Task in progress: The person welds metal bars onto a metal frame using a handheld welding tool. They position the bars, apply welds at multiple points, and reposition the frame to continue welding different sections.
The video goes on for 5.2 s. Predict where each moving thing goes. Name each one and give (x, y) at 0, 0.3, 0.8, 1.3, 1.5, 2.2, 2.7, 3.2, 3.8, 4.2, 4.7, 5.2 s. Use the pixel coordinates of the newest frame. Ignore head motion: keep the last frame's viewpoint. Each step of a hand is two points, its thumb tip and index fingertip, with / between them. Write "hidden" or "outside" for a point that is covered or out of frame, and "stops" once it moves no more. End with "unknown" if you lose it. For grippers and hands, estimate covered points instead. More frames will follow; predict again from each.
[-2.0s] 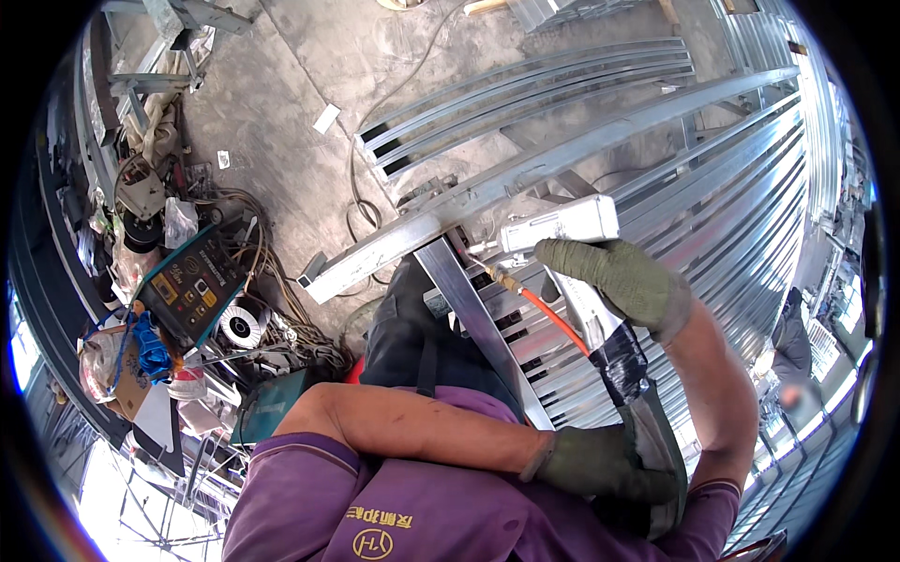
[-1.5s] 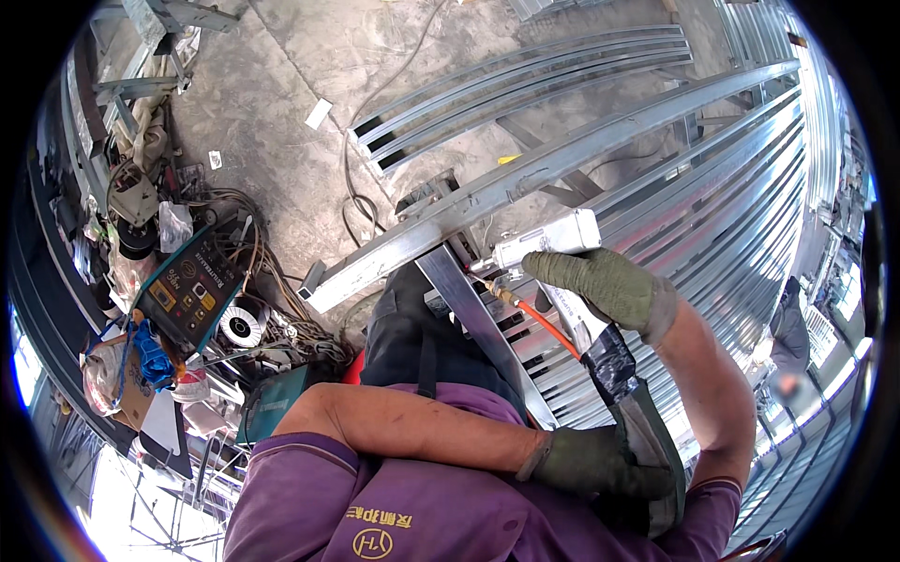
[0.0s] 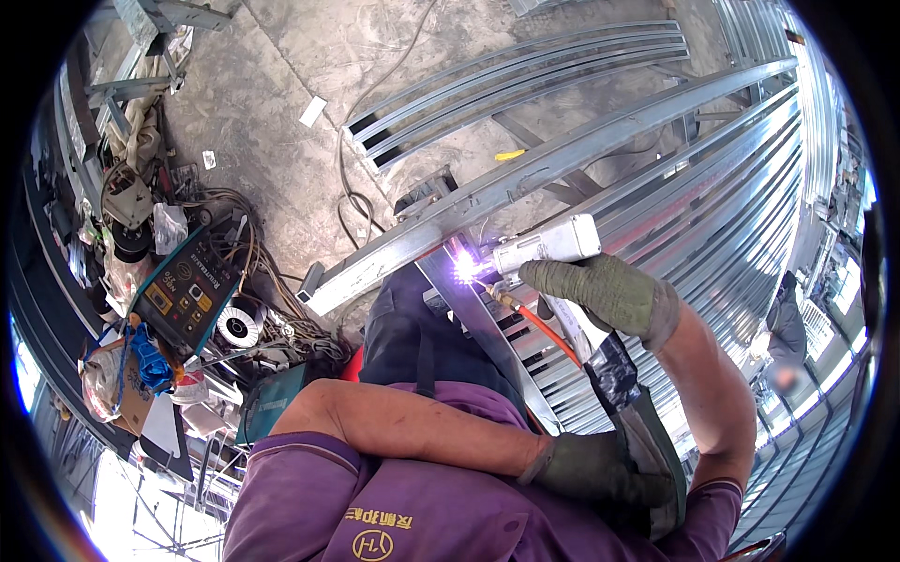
silver handheld laser welding gun: (551, 251) (555, 254) (562, 248) (554, 251) (554, 251) (554, 256) (559, 258) (574, 254) (560, 261) (560, 260) (562, 263) (567, 273)
left hand: (670, 500)/(659, 507) (670, 505)/(661, 507) (663, 489)/(648, 502) (650, 496)/(647, 501) (655, 493)/(646, 504) (657, 494)/(644, 509) (655, 498)/(649, 506) (653, 499)/(645, 507) (653, 496)/(642, 505) (645, 508)/(638, 511) (654, 504)/(645, 514) (648, 508)/(638, 517)
right hand: (528, 275)/(517, 276) (532, 278)/(517, 278) (538, 268)/(528, 270) (531, 269)/(517, 274) (531, 270)/(518, 275) (528, 281)/(513, 271) (533, 287)/(515, 272) (548, 273)/(533, 275) (536, 281)/(520, 277) (536, 284)/(518, 272) (534, 289)/(518, 274) (541, 298)/(526, 290)

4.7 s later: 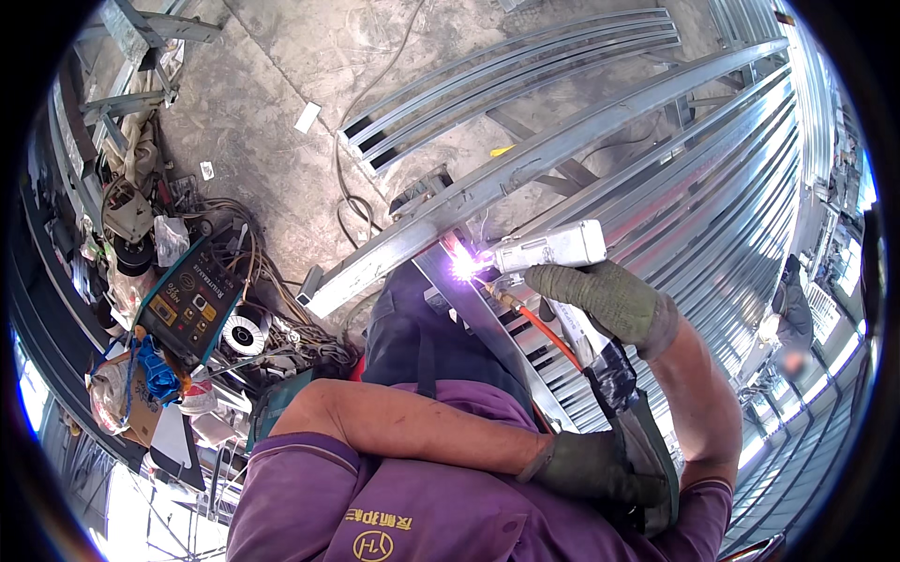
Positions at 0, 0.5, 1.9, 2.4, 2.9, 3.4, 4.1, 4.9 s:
silver handheld laser welding gun: (557, 253) (563, 263) (550, 301) (544, 303) (542, 306) (543, 310) (547, 320) (548, 303)
left hand: (662, 495)/(655, 505) (657, 499)/(648, 509) (600, 433)/(584, 438) (588, 436)/(583, 437) (590, 436)/(583, 437) (592, 435)/(581, 441) (590, 447)/(578, 447) (593, 433)/(585, 435)
right hand: (530, 280)/(515, 267) (537, 289)/(524, 282) (549, 355)/(540, 303) (544, 355)/(535, 306) (541, 357)/(532, 313) (541, 361)/(534, 316) (545, 370)/(539, 327) (546, 353)/(537, 304)

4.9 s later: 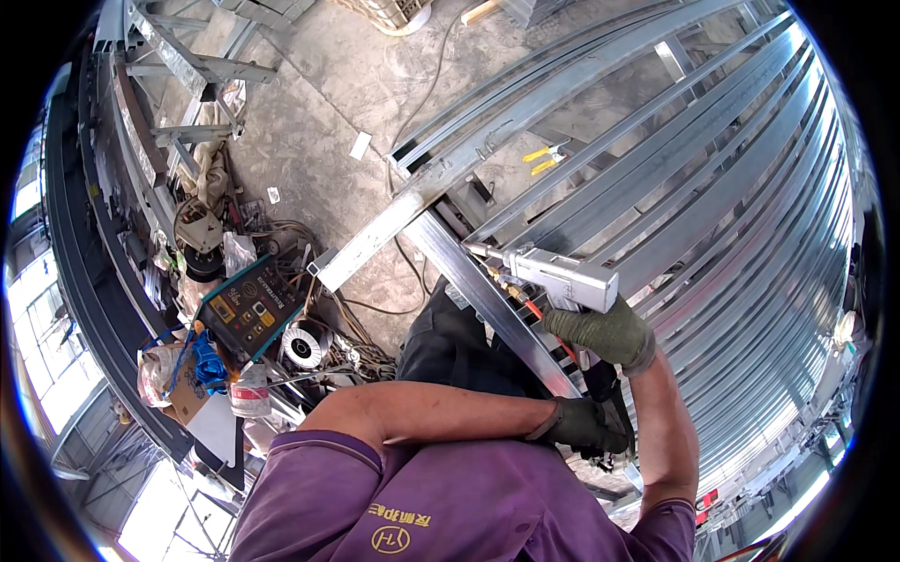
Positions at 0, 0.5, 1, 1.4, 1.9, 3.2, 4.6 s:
silver handheld laser welding gun: (558, 280) (558, 280) (561, 287) (600, 309) (453, 355) outside (519, 542)
left hand: (624, 447)/(618, 450) (623, 446)/(615, 450) (623, 451)/(612, 455) (609, 473)/(609, 470) (562, 443)/(567, 434) (530, 510)/(542, 513) (573, 526)/(576, 518)
right hand: (546, 327)/(541, 277) (546, 326)/(541, 274) (551, 332)/(545, 276) (574, 356)/(574, 314) (487, 399)/(494, 364) (490, 560)/(496, 554) (523, 530)/(523, 530)

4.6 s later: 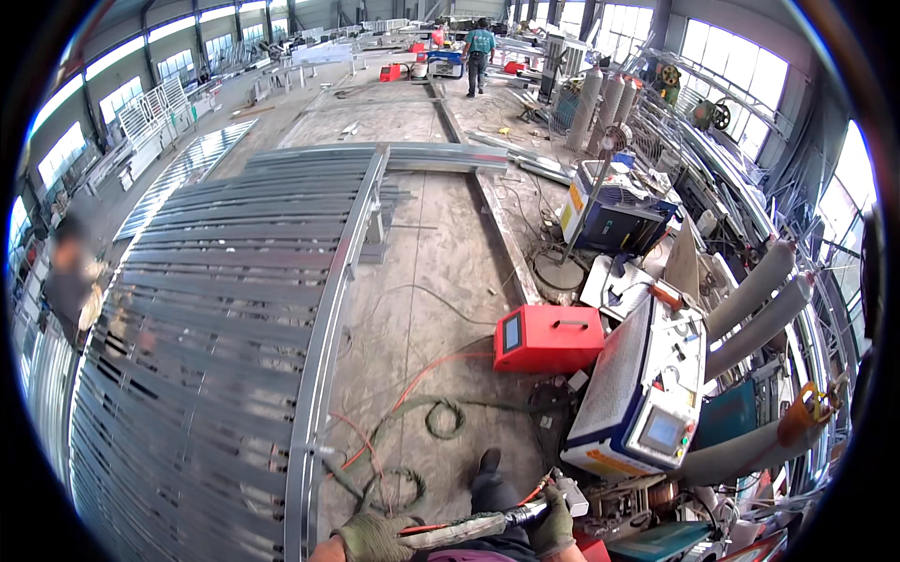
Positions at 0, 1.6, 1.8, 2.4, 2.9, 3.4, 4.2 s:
silver handheld laser welding gun: (562, 497) (469, 173) (467, 150) (451, 92) (410, 67) (344, 70) (345, 134)
left hand: (413, 544)/(413, 523) (416, 204)/(414, 214) (431, 168)/(427, 174) (441, 126)/(437, 130) (418, 132)/(410, 135) (367, 174)/(357, 182) (355, 177)/(325, 193)
right hand: (546, 487)/(547, 484) (464, 183)/(461, 186) (467, 166)/(463, 168) (459, 97)/(455, 101) (413, 68)/(409, 77) (344, 70)/(341, 80) (353, 127)/(353, 132)

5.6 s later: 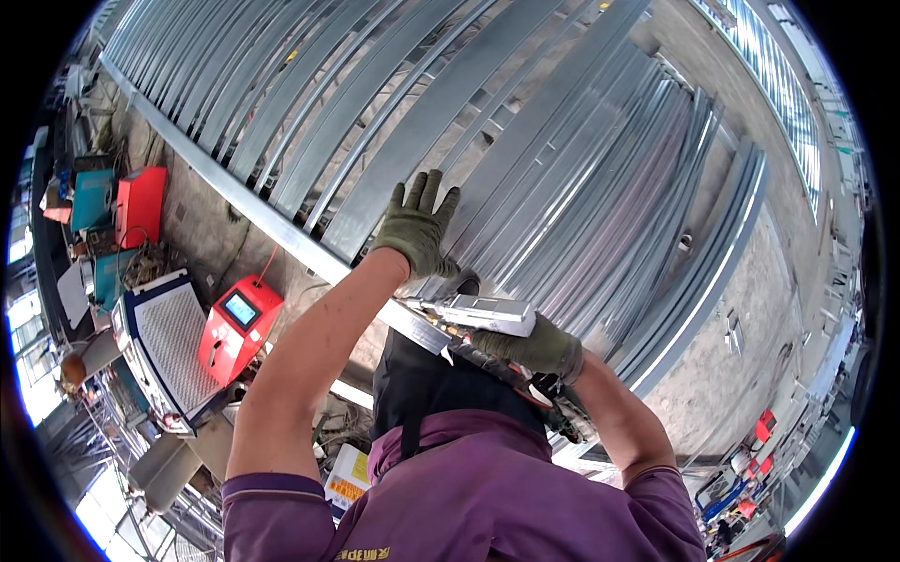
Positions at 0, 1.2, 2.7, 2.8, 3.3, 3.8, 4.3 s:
silver handheld laser welding gun: (485, 315) (520, 316) (481, 304) (488, 302) (493, 301) (498, 296) (509, 291)
left hand: (453, 267)/(455, 186) (510, 224)/(510, 184) (303, 209)/(262, 213) (304, 209)/(261, 214) (474, 239)/(481, 160) (466, 252)/(480, 167) (458, 249)/(471, 163)
right hand: (473, 344)/(463, 314) (511, 345)/(501, 319) (473, 331)/(466, 313) (478, 328)/(471, 309) (485, 325)/(474, 305) (495, 322)/(484, 299) (504, 314)/(491, 289)

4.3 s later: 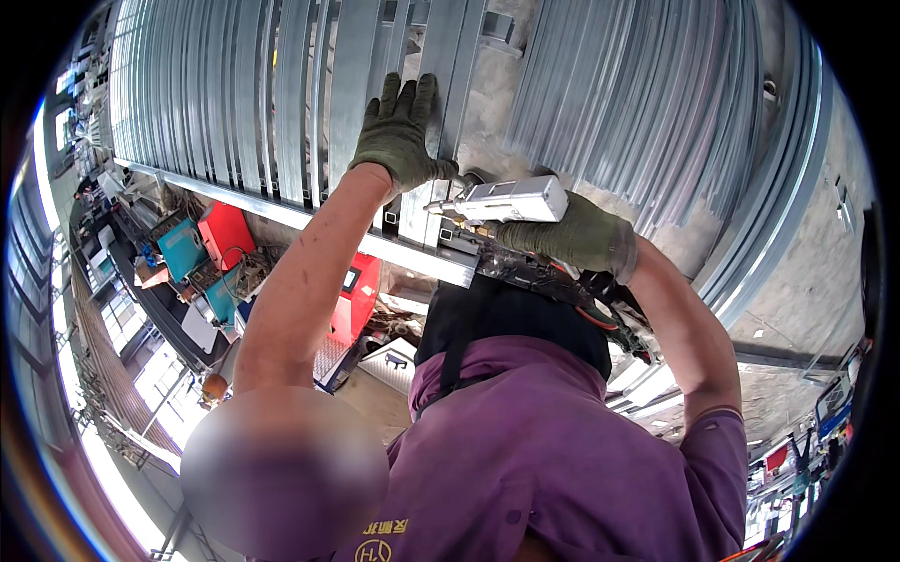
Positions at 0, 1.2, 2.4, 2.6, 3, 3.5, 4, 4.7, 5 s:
silver handheld laser welding gun: (509, 202) (623, 236) (620, 236) (615, 235) (640, 250) (519, 249) (478, 241) (469, 242) (466, 242)
left hand: (455, 169)/(427, 77) (483, 118)/(473, 87) (509, 144)/(507, 102) (512, 129)/(507, 81) (512, 86)/(507, 48) (510, 83)/(505, 54) stops
right hand: (500, 235)/(495, 204) (606, 237)/(600, 229) (596, 234)/(597, 224) (597, 230)/(598, 220) (620, 258)/(617, 251) (515, 291)/(509, 261) (471, 276)/(471, 246) (462, 277)/(466, 240) (459, 279)/(463, 244)

